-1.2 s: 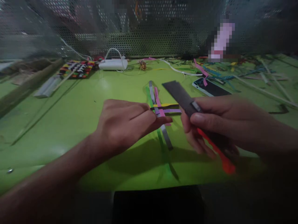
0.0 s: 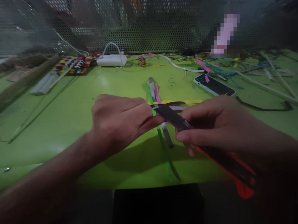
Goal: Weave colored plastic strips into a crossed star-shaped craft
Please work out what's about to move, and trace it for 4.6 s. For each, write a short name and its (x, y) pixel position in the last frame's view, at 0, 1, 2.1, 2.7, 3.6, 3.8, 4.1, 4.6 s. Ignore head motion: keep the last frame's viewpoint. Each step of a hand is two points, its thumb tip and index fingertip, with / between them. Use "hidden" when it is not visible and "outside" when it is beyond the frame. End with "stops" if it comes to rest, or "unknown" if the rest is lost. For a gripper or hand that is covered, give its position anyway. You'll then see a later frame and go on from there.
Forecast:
orange and black utility knife: (204, 148) (206, 150) (210, 153) (202, 115) (198, 113) (194, 119) stops
left hand: (167, 110)/(139, 123) (167, 112)/(138, 123) (168, 112)/(139, 123) (172, 116)/(148, 129) (169, 115)/(152, 126) (169, 116)/(151, 127) (168, 115)/(149, 129) (171, 115)/(150, 129)
right hand: (166, 143)/(179, 144) (165, 145)/(184, 145) (166, 149)/(185, 145) (163, 125)/(164, 122) (174, 119)/(174, 128) (177, 118)/(174, 126) (179, 119)/(187, 131) (180, 121)/(182, 132)

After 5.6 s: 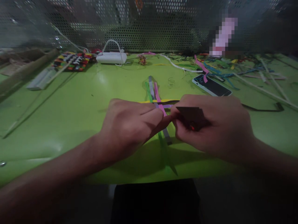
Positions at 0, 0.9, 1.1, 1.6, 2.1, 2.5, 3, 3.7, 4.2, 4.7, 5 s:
orange and black utility knife: (192, 118) (192, 118) (193, 118) (195, 114) (193, 116) (192, 118) (195, 119) (195, 116) (193, 118) (197, 118) (200, 114)
left hand: (168, 111)/(147, 127) (169, 112)/(149, 127) (170, 112)/(148, 127) (174, 112)/(148, 126) (176, 113)/(147, 128) (173, 115)/(149, 129) (175, 117)/(148, 129) (171, 116)/(150, 130) (170, 115)/(149, 131) (172, 116)/(153, 129) (171, 112)/(157, 127)
right hand: (179, 118)/(186, 129) (178, 119)/(182, 127) (181, 118)/(180, 124) (181, 118)/(174, 122) (182, 120)/(176, 124) (181, 121)/(184, 127) (184, 123)/(180, 126) (181, 123)/(178, 126) (183, 121)/(190, 128) (185, 122)/(181, 126) (182, 122)/(179, 123)

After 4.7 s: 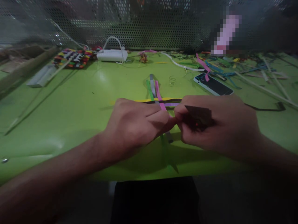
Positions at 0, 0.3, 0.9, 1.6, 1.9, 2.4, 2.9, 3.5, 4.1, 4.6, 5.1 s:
orange and black utility knife: (199, 116) (203, 113) (214, 110) (210, 108) (204, 108) (203, 108) (204, 109) (208, 112) (213, 99) (206, 100) (210, 95)
left hand: (175, 114)/(155, 127) (174, 111)/(159, 125) (176, 130)/(158, 142) (171, 128)/(157, 140) (170, 126)/(158, 138) (169, 126)/(159, 136) (168, 132)/(158, 141) (173, 123)/(157, 138) unknown
right hand: (187, 120)/(183, 125) (184, 121)/(181, 121) (178, 125)/(180, 126) (179, 124)/(177, 128) (177, 121)/(175, 124) (179, 120)/(171, 122) (178, 124)/(176, 126) (180, 125)/(183, 124) (190, 77)/(201, 86) (187, 80)/(197, 88) (191, 83)/(196, 79)

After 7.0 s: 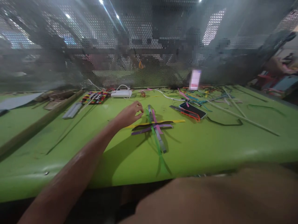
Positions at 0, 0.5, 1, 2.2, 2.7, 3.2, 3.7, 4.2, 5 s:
small multicolored woven ball: (143, 94) (143, 94) (143, 92) (174, 103) (175, 102) (171, 104) (167, 107) (163, 110) (158, 115)
left hand: (143, 113)/(143, 114) (141, 113)/(142, 113) (133, 112)/(135, 114) (145, 114)/(146, 115) (149, 117)/(152, 118) (153, 118)/(157, 118) (162, 122)/(167, 113) (162, 120)/(165, 110) (158, 118)/(161, 116)

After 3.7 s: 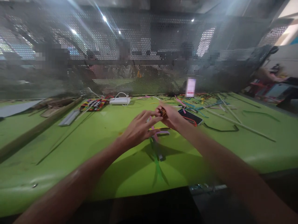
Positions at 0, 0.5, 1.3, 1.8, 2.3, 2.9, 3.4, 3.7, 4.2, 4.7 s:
small multicolored woven ball: (162, 113) (157, 116) (154, 121) (156, 120) (158, 118) hidden hidden hidden hidden (165, 113)
left hand: (158, 128)/(163, 119) (158, 126)/(160, 116) (154, 124)/(156, 122) (151, 124)/(147, 128) (153, 121)/(155, 122) (150, 121)/(154, 121) (150, 122)/(153, 123) stops
right hand: (155, 97)/(161, 108) (151, 105)/(158, 111) (147, 111)/(151, 115) (139, 117)/(149, 123) (148, 106)/(156, 115) (151, 106)/(159, 114) (154, 112)/(155, 112) (156, 104)/(160, 110) (156, 100)/(168, 109) (156, 106)/(161, 112)

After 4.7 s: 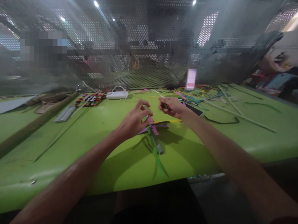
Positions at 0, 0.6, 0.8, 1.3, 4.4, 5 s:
small multicolored woven ball: (164, 106) hidden hidden hidden hidden (166, 100)
left hand: (150, 116)/(152, 117) (149, 116)/(151, 117) (149, 116)/(151, 117) (148, 115)/(150, 116) (152, 157)/(156, 154) (160, 99)/(159, 96)
right hand: (155, 99)/(160, 105) (157, 97)/(161, 100) (159, 89)/(167, 99) (163, 84)/(171, 97) (168, 83)/(176, 95) (164, 82)/(165, 100)

